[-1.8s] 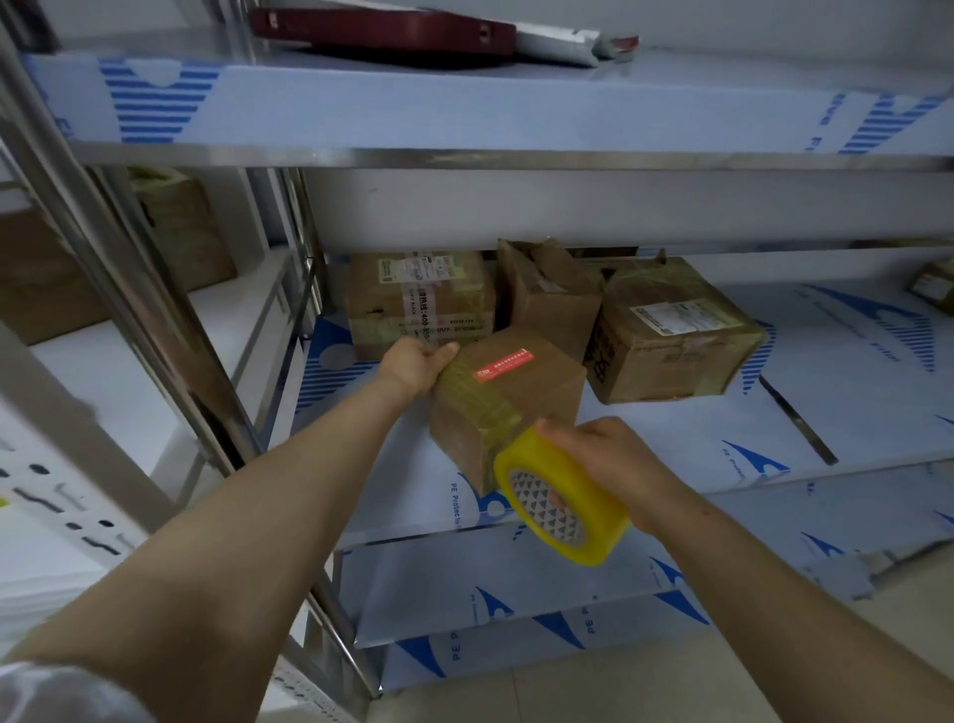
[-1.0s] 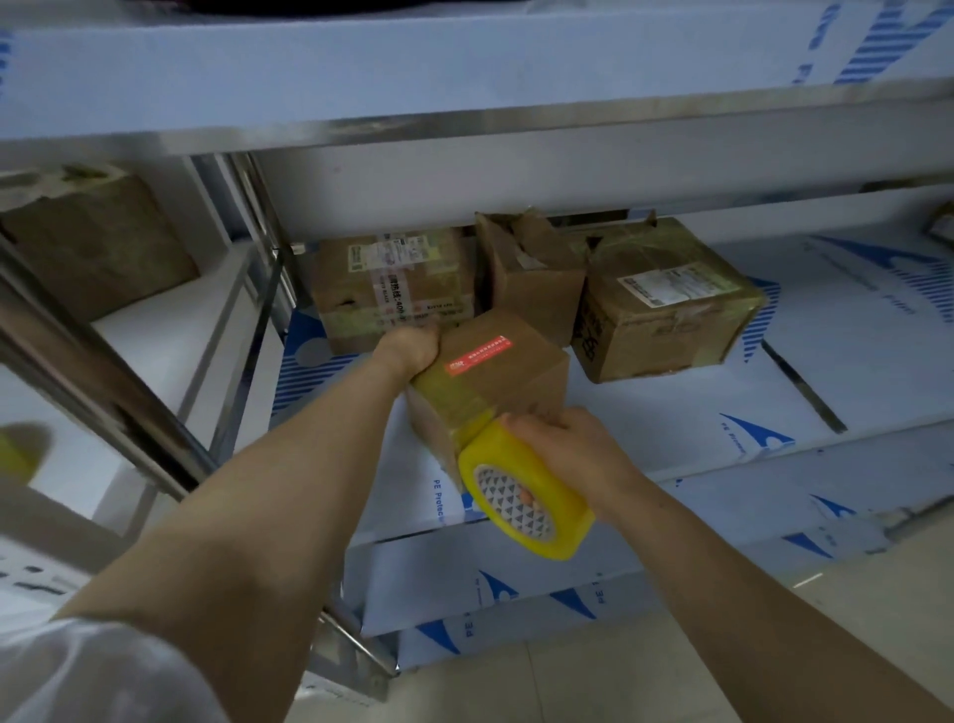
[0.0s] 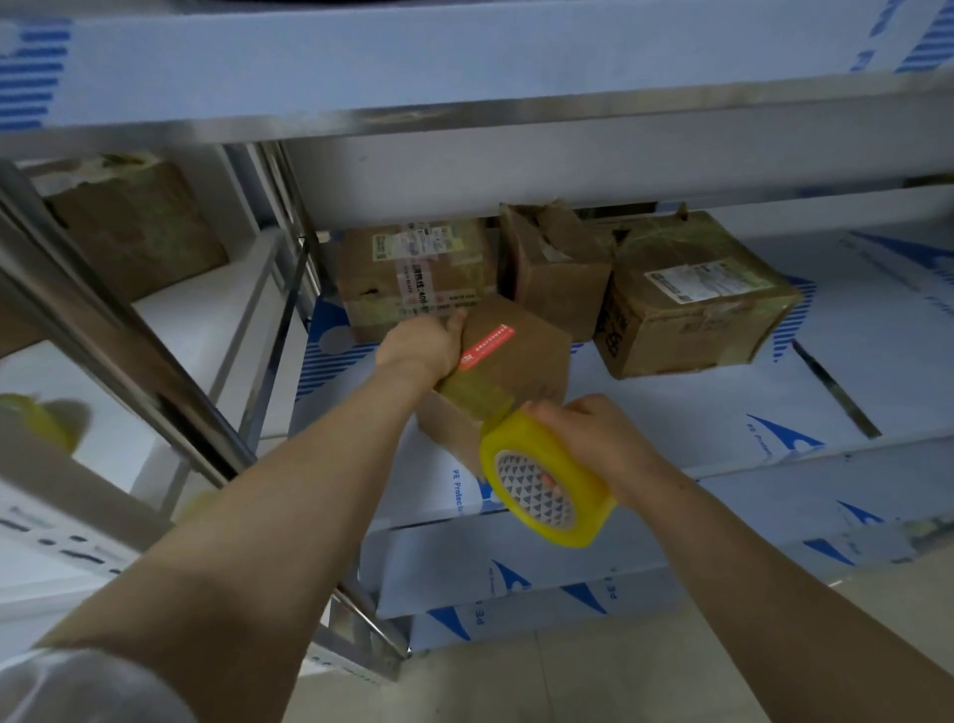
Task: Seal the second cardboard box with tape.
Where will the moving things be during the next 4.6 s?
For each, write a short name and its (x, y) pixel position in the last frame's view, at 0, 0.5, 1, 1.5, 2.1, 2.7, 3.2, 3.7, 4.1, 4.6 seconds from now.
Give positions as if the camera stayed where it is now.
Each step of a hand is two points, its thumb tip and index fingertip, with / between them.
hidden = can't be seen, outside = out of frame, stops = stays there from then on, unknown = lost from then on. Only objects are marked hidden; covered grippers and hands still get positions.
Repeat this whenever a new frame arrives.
small cardboard box with red stickers: (495, 376) (494, 373) (489, 382) (472, 415) (463, 426) (478, 374) (482, 373) (495, 382) (486, 374) (484, 372)
yellow tape roll: (547, 477) (546, 474) (557, 480) (434, 341) (447, 355) (518, 475) (502, 480) stops
left hand: (464, 307)/(441, 346) (455, 309)/(436, 343) (483, 339)/(454, 358) (390, 325)/(427, 328) (382, 334)/(405, 350) (389, 332)/(402, 336) (432, 302)/(419, 327) (511, 330)/(459, 314) (450, 319)/(419, 339) (447, 305)/(425, 320)
right hand: (520, 397)/(542, 430) (518, 396)/(536, 427) (511, 396)/(507, 405) (387, 254)/(411, 276) (414, 273)/(428, 310) (494, 417)/(509, 448) (488, 440)/(490, 471) (488, 429)/(503, 471) (484, 431)/(503, 470) (495, 430)/(502, 466)

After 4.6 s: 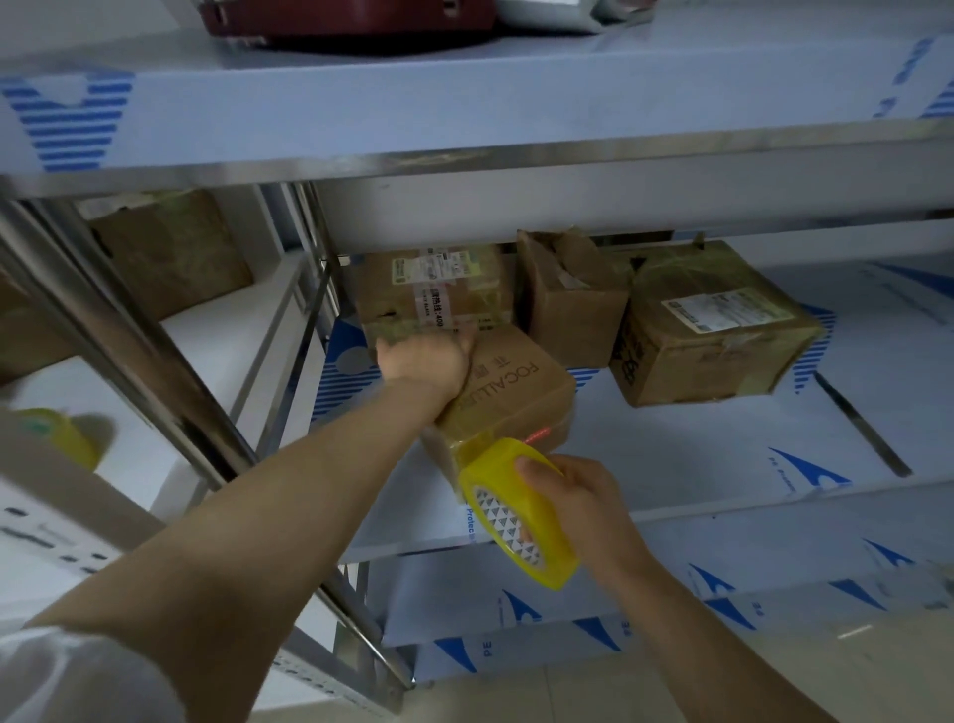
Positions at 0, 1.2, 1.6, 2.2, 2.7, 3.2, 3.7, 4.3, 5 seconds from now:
small cardboard box with red stickers: (499, 397) (496, 461) (502, 452) (516, 470) (533, 420) (547, 424) (544, 418) (533, 418) (521, 419)
yellow tape roll: (517, 511) (490, 388) (457, 366) (499, 398) (591, 545) (559, 550) (563, 546) stops
left hand: (465, 330)/(442, 344) (442, 348)/(455, 366) (432, 379)/(449, 384) (463, 379)/(480, 385) (470, 374)/(474, 374) (550, 362)/(492, 364) (512, 324)/(486, 358) (523, 352)/(478, 369) (554, 432)/(484, 356)
right hand: (511, 458)/(518, 495) (458, 316)/(471, 350) (466, 307)/(456, 351) (511, 312)/(515, 382) (560, 465)/(592, 525) (553, 499)/(570, 559) (551, 490)/(578, 551) (553, 480)/(578, 542) (559, 461)/(562, 493)

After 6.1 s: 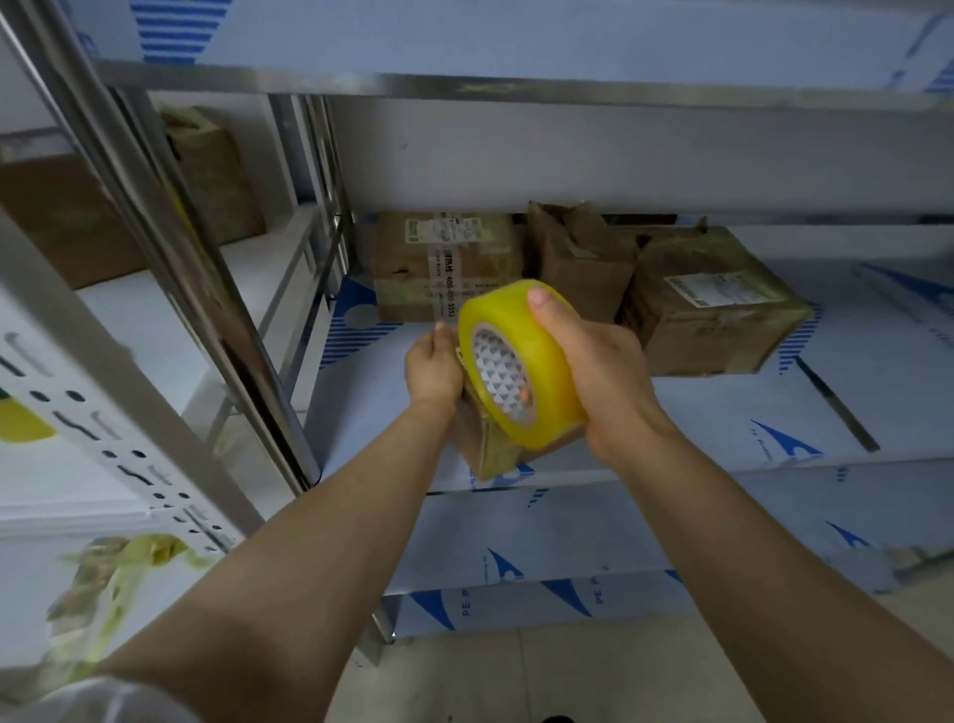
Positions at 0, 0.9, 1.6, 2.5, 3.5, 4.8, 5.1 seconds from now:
small cardboard box with red stickers: (499, 435) (532, 389) (530, 387) (523, 383) (515, 406) (529, 379) (525, 376)
yellow tape roll: (519, 362) (545, 502) (544, 498) (539, 496) (477, 309) (543, 479) (540, 470)
left hand: (438, 324)/(462, 338) (483, 306)/(443, 324) (480, 297)/(459, 320) (494, 315)/(477, 326) (441, 322)/(469, 330) (516, 296)/(485, 313) (490, 296)/(487, 314)
right hand: (532, 287)/(527, 334) (543, 459)/(546, 507) (545, 449)/(576, 507) (540, 439)/(548, 492) (473, 276)/(469, 297) (552, 436)/(552, 484) (544, 424)/(551, 480)

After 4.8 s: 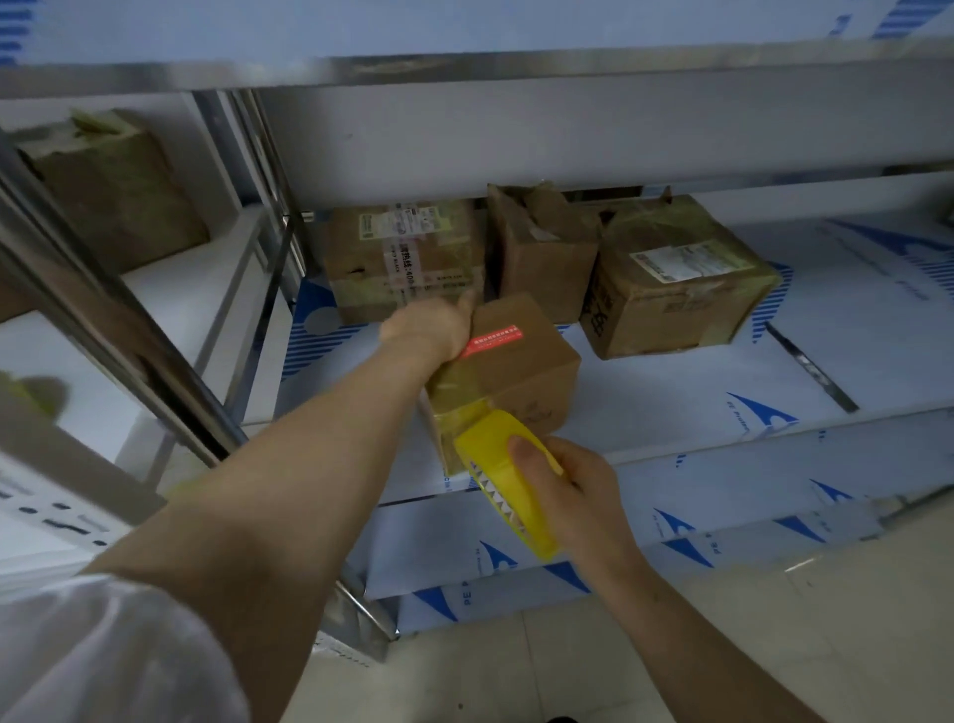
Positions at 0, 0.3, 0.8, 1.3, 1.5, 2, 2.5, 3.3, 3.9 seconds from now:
small cardboard box with red stickers: (498, 373) (494, 370) (497, 371) (480, 370) (483, 368) (445, 414) (465, 394) (488, 358) (486, 358)
yellow tape roll: (510, 483) (506, 474) (510, 478) (506, 474) (505, 473) (479, 360) (409, 297) (484, 455) (484, 455)
left hand: (475, 288)/(447, 308) (449, 290)/(449, 309) (528, 342)/(445, 293) (445, 289)/(431, 319) (418, 301)/(426, 306) (388, 341)/(412, 361) (369, 306)/(407, 318) (386, 304)/(402, 310) (461, 279)/(427, 310)
right hand: (513, 439)/(522, 485) (506, 426)/(518, 483) (512, 419)/(537, 485) (512, 418)/(543, 483) (512, 413)/(549, 471) (454, 311)/(453, 327) (389, 247)/(391, 285) (471, 396)/(471, 439) (470, 411)/(495, 459)

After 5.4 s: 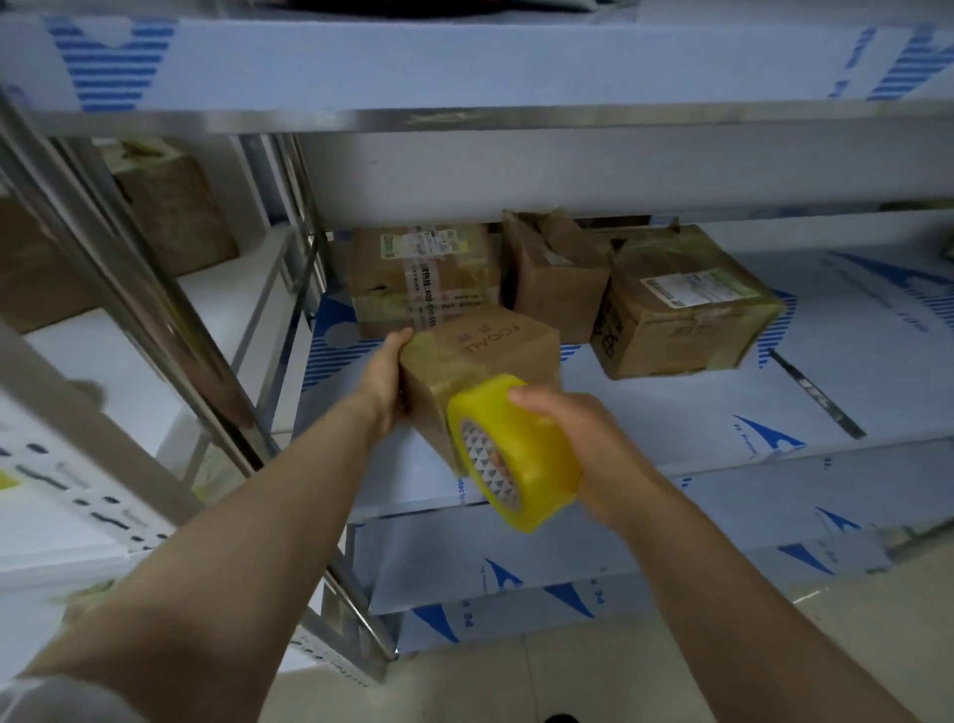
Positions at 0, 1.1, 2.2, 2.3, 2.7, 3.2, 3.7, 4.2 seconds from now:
small cardboard box with red stickers: (480, 373) (476, 421) (490, 385) (493, 384) (496, 379) (497, 366) (505, 341) (498, 348)
yellow tape roll: (513, 452) (449, 339) (483, 479) (485, 481) (482, 479) (456, 457) (455, 436) (457, 433)
left hand: (417, 329)/(436, 350) (390, 333)/(412, 341) (451, 297)/(440, 318) (451, 283)/(436, 317) (506, 334)/(438, 297) (457, 319)/(434, 318) (480, 339)/(466, 305) (554, 317)/(536, 284)
right hand: (489, 397)/(490, 401) (428, 269)/(433, 326) (479, 448)/(491, 493) (477, 448)/(494, 497) (477, 441)/(491, 492) (470, 406)/(452, 414) (468, 378)/(464, 372) (612, 374)/(592, 387)

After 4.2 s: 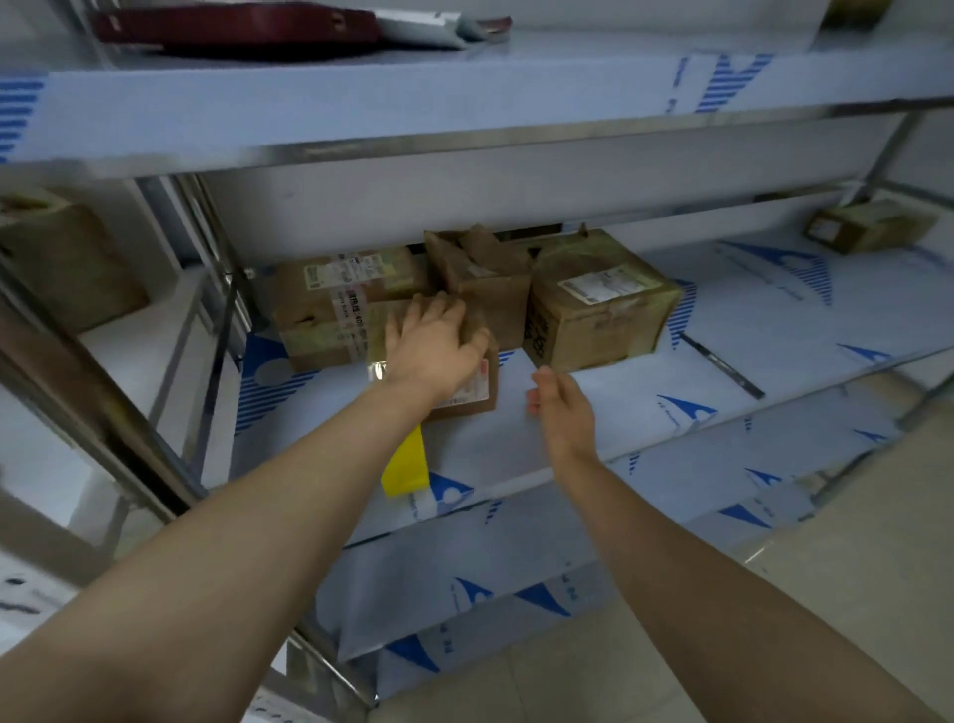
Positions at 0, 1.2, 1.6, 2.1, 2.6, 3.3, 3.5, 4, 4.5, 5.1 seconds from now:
small cardboard box with red stickers: (435, 362) (465, 358) (441, 357) (428, 357) (435, 357) (435, 358) stops
yellow tape roll: (404, 459) (404, 459) (398, 437) (397, 440) (400, 456) (397, 449) (397, 448) (400, 446) (400, 448) (388, 476)
metal utility knife: (723, 365) hidden (437, 298) (377, 314) (389, 315) (413, 350) (412, 359) (449, 374) (509, 417) (517, 417)
left hand: (481, 325)/(461, 296) (444, 317)/(419, 308) (400, 358)/(380, 394) (387, 367)/(395, 384) (387, 371)/(378, 387) (380, 376)/(386, 393) (380, 378)/(384, 390) (392, 365)/(387, 384) (401, 369)/(399, 383) (388, 391)/(379, 403)
right hand: (543, 372)/(528, 386) (696, 301)/(687, 307) (448, 310)/(442, 308) (417, 322)/(408, 310) (410, 318)/(409, 311) (432, 335)/(435, 340) (448, 349)/(443, 354) (463, 367)/(469, 377) (507, 391)/(520, 399) (385, 347)/(366, 321)

